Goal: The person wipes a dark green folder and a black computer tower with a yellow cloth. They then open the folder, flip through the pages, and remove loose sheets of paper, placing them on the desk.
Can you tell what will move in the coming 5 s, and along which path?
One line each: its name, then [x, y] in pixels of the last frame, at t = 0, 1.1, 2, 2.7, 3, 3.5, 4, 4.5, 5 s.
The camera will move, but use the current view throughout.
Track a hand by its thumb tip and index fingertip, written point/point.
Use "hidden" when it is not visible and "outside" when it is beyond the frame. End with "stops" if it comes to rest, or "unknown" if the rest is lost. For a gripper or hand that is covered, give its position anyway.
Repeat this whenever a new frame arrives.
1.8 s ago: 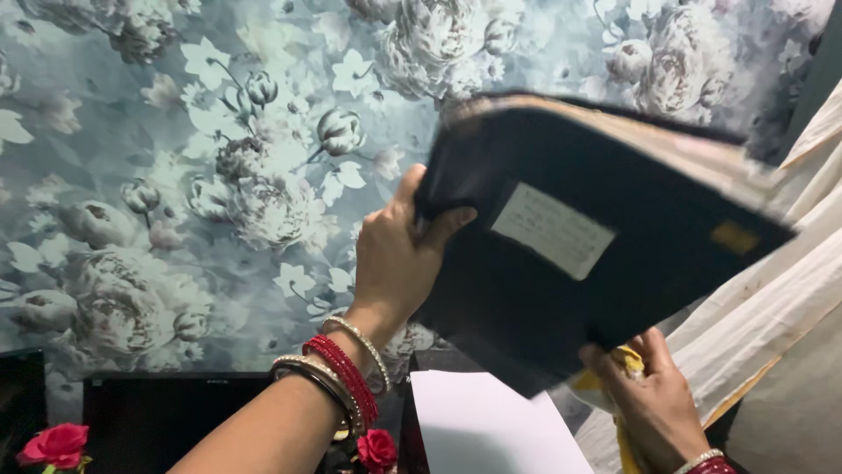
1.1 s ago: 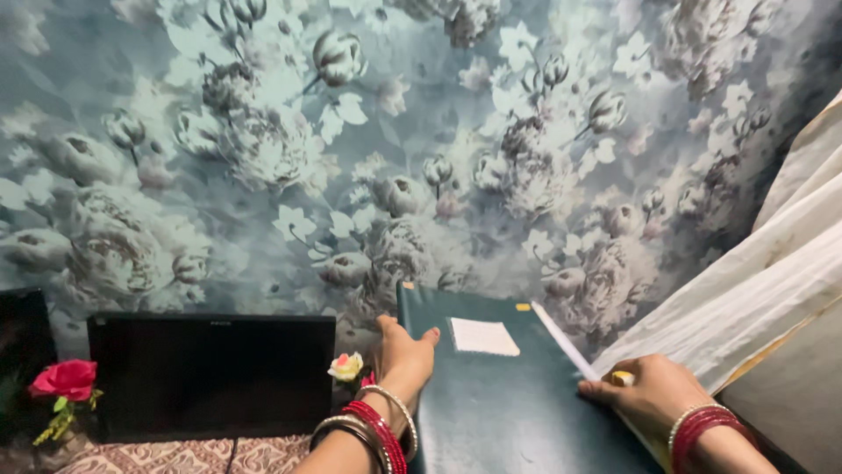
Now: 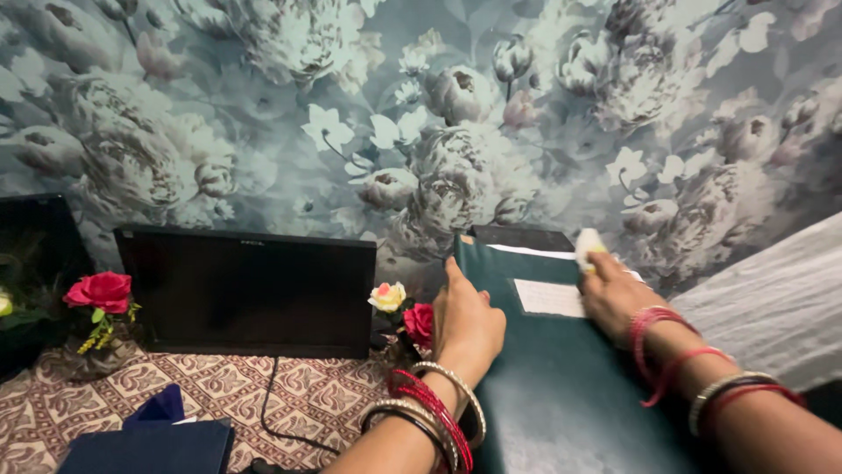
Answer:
dark green folder: [566, 369] [572, 364] [600, 313] [218, 369] [164, 426] outside outside stops
yellow and white cloth: [591, 250] [717, 358] outside [399, 388] [251, 464] outside outside outside outside
left hand: [480, 302]/[444, 259] [503, 289]/[441, 275] [432, 166]/[458, 181] [71, 308]/[103, 308] [100, 402]/[95, 411] [80, 457]/[95, 441] outside outside outside
right hand: [588, 275]/[590, 253] [713, 407]/[712, 358] [808, 239]/[652, 246] [317, 272]/[302, 307] [165, 418]/[178, 417] outside [135, 472]/outside [176, 472]/[209, 462] outside/[240, 405]

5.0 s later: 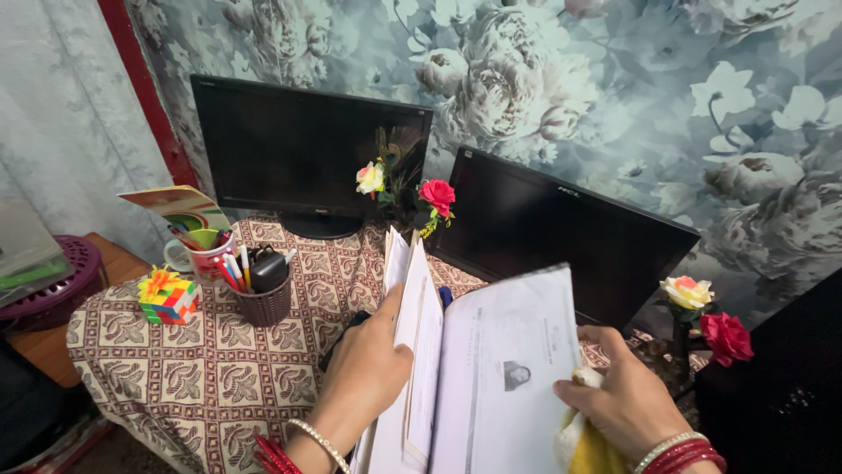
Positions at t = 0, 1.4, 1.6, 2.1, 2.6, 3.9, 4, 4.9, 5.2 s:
dark green folder: [447, 382] [444, 376] [449, 377] [468, 392] [477, 401] [473, 402] [473, 404] [468, 397] [466, 410]
yellow and white cloth: [588, 441] [551, 439] [552, 440] [577, 441] [608, 450] [584, 452] [582, 452] [563, 442] [546, 443]
left hand: [399, 351]/[390, 280] [380, 318]/[366, 348] [385, 335]/[361, 351] [371, 393]/[356, 392] [385, 406]/[365, 377] [446, 440]/[387, 381] [417, 425]/[335, 386] [327, 346]/[289, 262] [418, 380]/[413, 313]
right hand: [562, 390]/[587, 344] [537, 397]/[532, 386] [533, 399]/[527, 387] [568, 397]/[558, 382] [601, 406]/[588, 392] [576, 407]/[567, 396] [574, 406]/[565, 393] [560, 395]/[550, 381] [551, 395]/[539, 381]

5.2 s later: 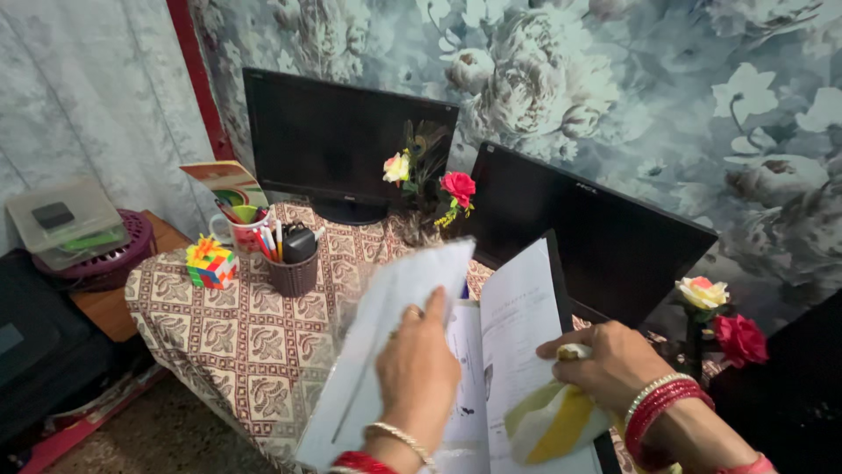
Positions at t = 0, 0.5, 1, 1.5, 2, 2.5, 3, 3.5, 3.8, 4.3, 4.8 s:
dark green folder: [480, 382] [505, 411] [495, 415] [476, 412] [427, 407] [431, 414] [432, 397] [419, 398] [434, 407] [436, 402] [436, 399]
yellow and white cloth: [555, 416] [591, 434] [591, 446] [539, 452] [439, 419] [467, 357] [370, 399] [458, 319] [418, 385] [551, 403] [531, 404]
left hand: [436, 347]/[435, 286] [504, 412]/[485, 376] [480, 426]/[490, 396] [407, 383]/[367, 343] [391, 373]/[343, 348] [368, 357]/[354, 359] [363, 391]/[353, 366] [373, 383]/[347, 370] [376, 384]/[350, 368] [376, 386]/[349, 366] [381, 378]/[351, 365]
right hand: [562, 372]/[551, 359] [615, 384]/[587, 353] [618, 382]/[603, 362] [570, 385]/[550, 343] [434, 369]/[422, 322] [487, 318]/[480, 320] [374, 427]/[374, 372] [457, 341]/[469, 306] [413, 426]/[430, 379] [549, 425]/[598, 387] [481, 448]/[527, 442]

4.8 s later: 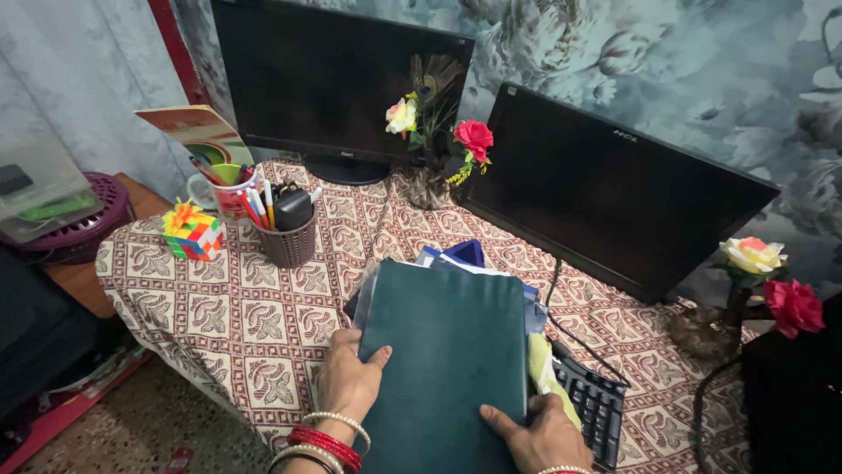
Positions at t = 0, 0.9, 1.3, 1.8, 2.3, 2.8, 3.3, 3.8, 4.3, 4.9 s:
dark green folder: [445, 369] [515, 229] [455, 329] [454, 361] [440, 373] [445, 289] stops
yellow and white cloth: [547, 375] hidden hidden [552, 375] [552, 390] [692, 388] outside outside outside outside
left hand: [385, 351]/[352, 336] [440, 198]/[428, 204] [408, 308]/[387, 285] [408, 345]/[374, 316] [436, 363]/[419, 304] [621, 359]/[615, 321] outside outside outside outside
right hand: [494, 421]/[541, 413] [601, 249]/[609, 215] [511, 368]/[524, 340] [528, 403]/[529, 395] [542, 424]/[555, 385] [713, 411]/[725, 388] outside outside outside outside

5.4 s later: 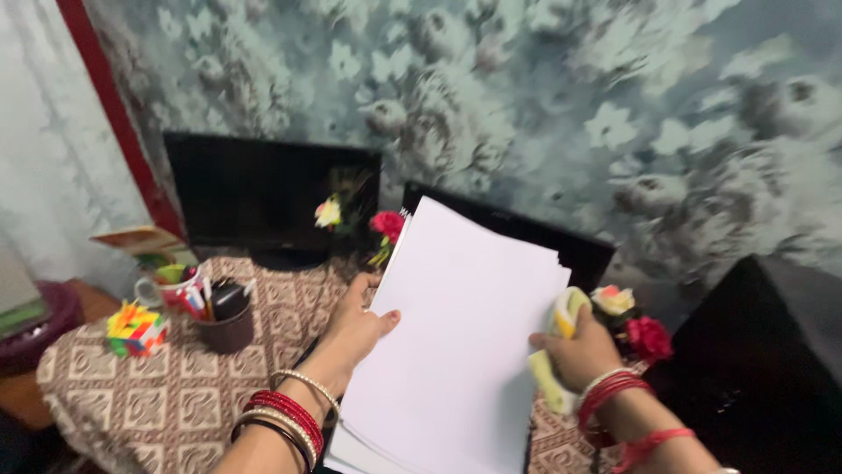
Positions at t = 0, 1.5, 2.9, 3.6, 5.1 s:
yellow and white cloth: [560, 336] outside outside outside outside
stack of white paper: [454, 342] [389, 378] stops
left hand: [397, 316]/[385, 288] outside/[839, 367] [814, 297]/[798, 273] outside outside/[820, 289]
right hand: [535, 335]/[576, 305] outside outside outside outside

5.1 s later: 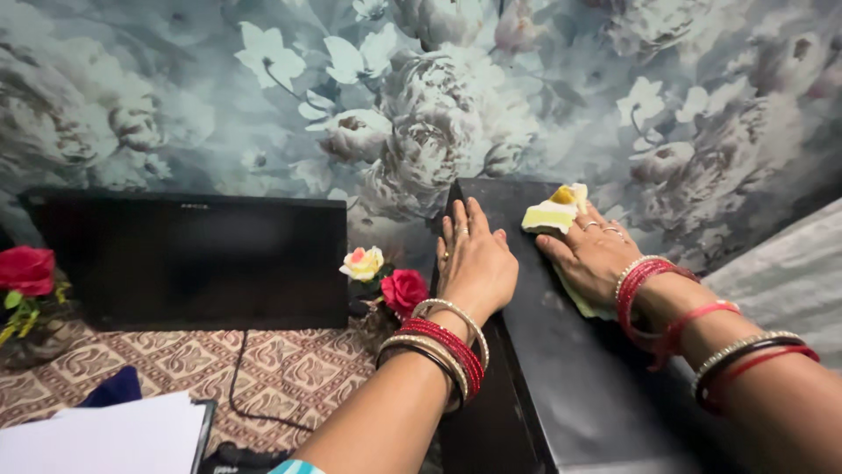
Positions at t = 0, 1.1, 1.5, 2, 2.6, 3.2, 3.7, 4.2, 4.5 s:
yellow and white cloth: [558, 217] outside outside outside outside [479, 385] [457, 286] [396, 298] [399, 356]
left hand: [500, 234]/[466, 201] outside/[493, 456] outside/[461, 464] outside outside [489, 404]/[500, 378] [445, 307]/[438, 272] [435, 324]/[430, 301] [479, 378]/[472, 349]
right hand: [548, 248]/[551, 225] outside outside outside outside [510, 394]/[518, 367] [474, 346]/[486, 278] [424, 383]/[419, 317] [420, 399]/[413, 343]

